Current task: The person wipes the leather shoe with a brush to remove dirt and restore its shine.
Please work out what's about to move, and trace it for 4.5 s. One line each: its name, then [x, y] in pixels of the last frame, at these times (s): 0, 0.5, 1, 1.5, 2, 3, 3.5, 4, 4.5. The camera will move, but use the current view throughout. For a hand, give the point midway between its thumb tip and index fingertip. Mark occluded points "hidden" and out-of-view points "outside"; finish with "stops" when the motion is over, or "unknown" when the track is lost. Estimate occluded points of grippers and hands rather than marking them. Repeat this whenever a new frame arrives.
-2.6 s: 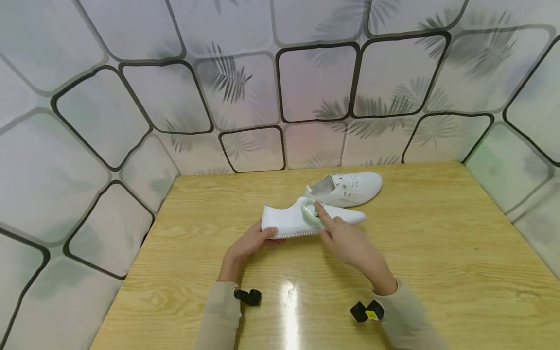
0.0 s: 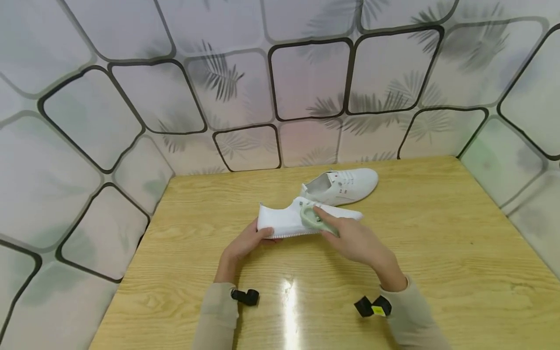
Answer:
pale green shoe brush: [314, 219] [325, 216] [329, 214] [332, 210] [334, 208] [339, 210] [342, 209] [329, 217] [334, 212]
right hand: [319, 219] [328, 215] [333, 213] [337, 211] [339, 209] [343, 212] [347, 210] [337, 216] [341, 213]

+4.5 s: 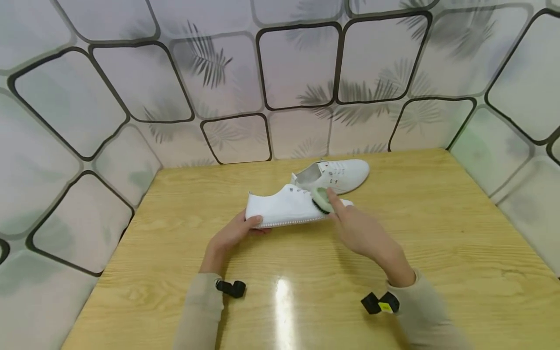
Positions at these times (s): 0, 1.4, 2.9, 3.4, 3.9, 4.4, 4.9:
pale green shoe brush: [324, 200] [277, 210] [279, 206] [309, 201] [320, 199] [276, 207] [331, 197]
right hand: [331, 201] [284, 212] [285, 211] [312, 204] [325, 201] [286, 210] [333, 199]

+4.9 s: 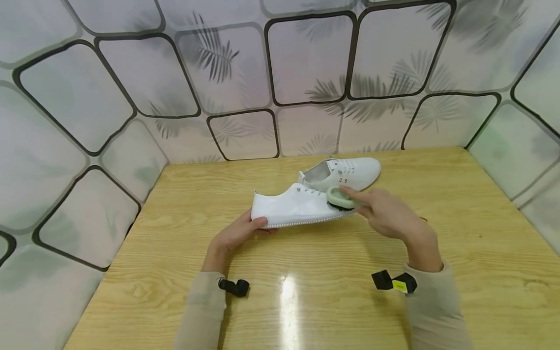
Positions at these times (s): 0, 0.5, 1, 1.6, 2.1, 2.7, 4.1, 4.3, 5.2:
white leather shoe: [302, 207] [303, 207] [304, 208] [305, 212] [306, 215] [309, 216] [315, 222] stops
pale green shoe brush: [341, 198] [287, 206] [349, 198] [364, 202] [366, 206] [354, 204] [362, 212] [363, 218] [366, 221]
left hand: [271, 216] [271, 216] [272, 215] [272, 215] [272, 215] [273, 214] [283, 221] stops
right hand: [343, 200] [297, 210] [351, 197] [364, 198] [366, 203] [358, 201] [366, 213] [367, 221] [373, 221]

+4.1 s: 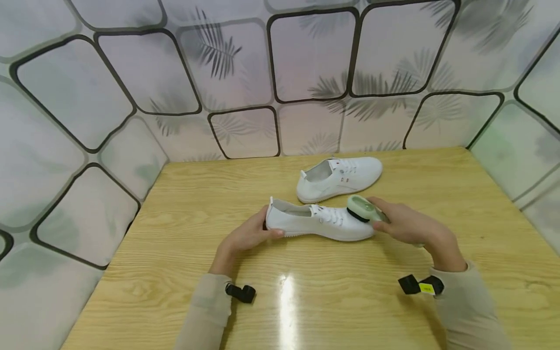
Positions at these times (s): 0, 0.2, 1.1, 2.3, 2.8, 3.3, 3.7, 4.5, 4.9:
pale green shoe brush: [364, 210] [365, 216] [368, 219] [376, 209] [376, 214] [374, 216] [371, 216] [364, 219] [364, 218]
right hand: [368, 212] [370, 220] [375, 219] [385, 221] [385, 216] [384, 224] [379, 224] [371, 220] [373, 217]

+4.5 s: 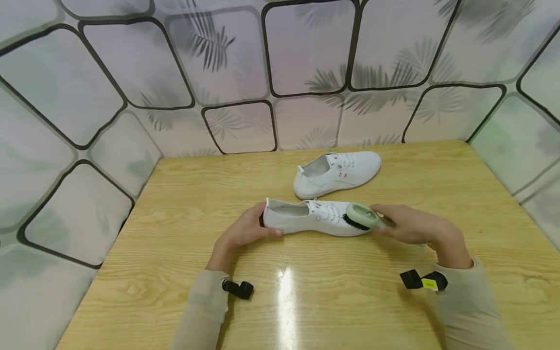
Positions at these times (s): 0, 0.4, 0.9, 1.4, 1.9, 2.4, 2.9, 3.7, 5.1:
pale green shoe brush: [362, 217] [362, 215] [359, 211] [361, 209] [364, 203] [367, 205] [368, 205] [378, 207] [372, 190]
left hand: [283, 220] [282, 220] [282, 220] [283, 220] [284, 220] [283, 219] [283, 220] [272, 204] [278, 197]
right hand: [369, 217] [371, 215] [367, 212] [371, 210] [372, 208] [375, 209] [375, 208] [381, 212] [375, 195]

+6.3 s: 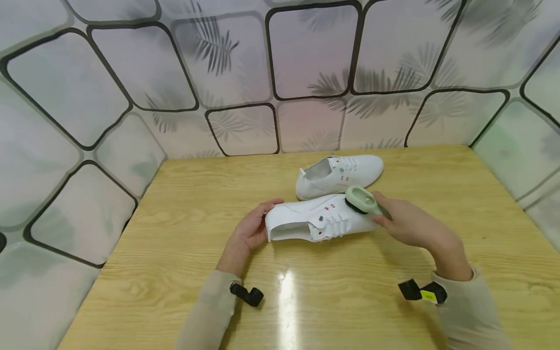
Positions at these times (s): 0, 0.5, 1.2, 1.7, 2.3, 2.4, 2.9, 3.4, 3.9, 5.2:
pale green shoe brush: [362, 201] [357, 200] [356, 203] [356, 198] [342, 197] [334, 201] [342, 200] [343, 202] [357, 196] [353, 202]
right hand: [366, 204] [363, 203] [362, 203] [361, 201] [352, 201] [345, 204] [352, 203] [353, 204] [361, 202] [359, 206]

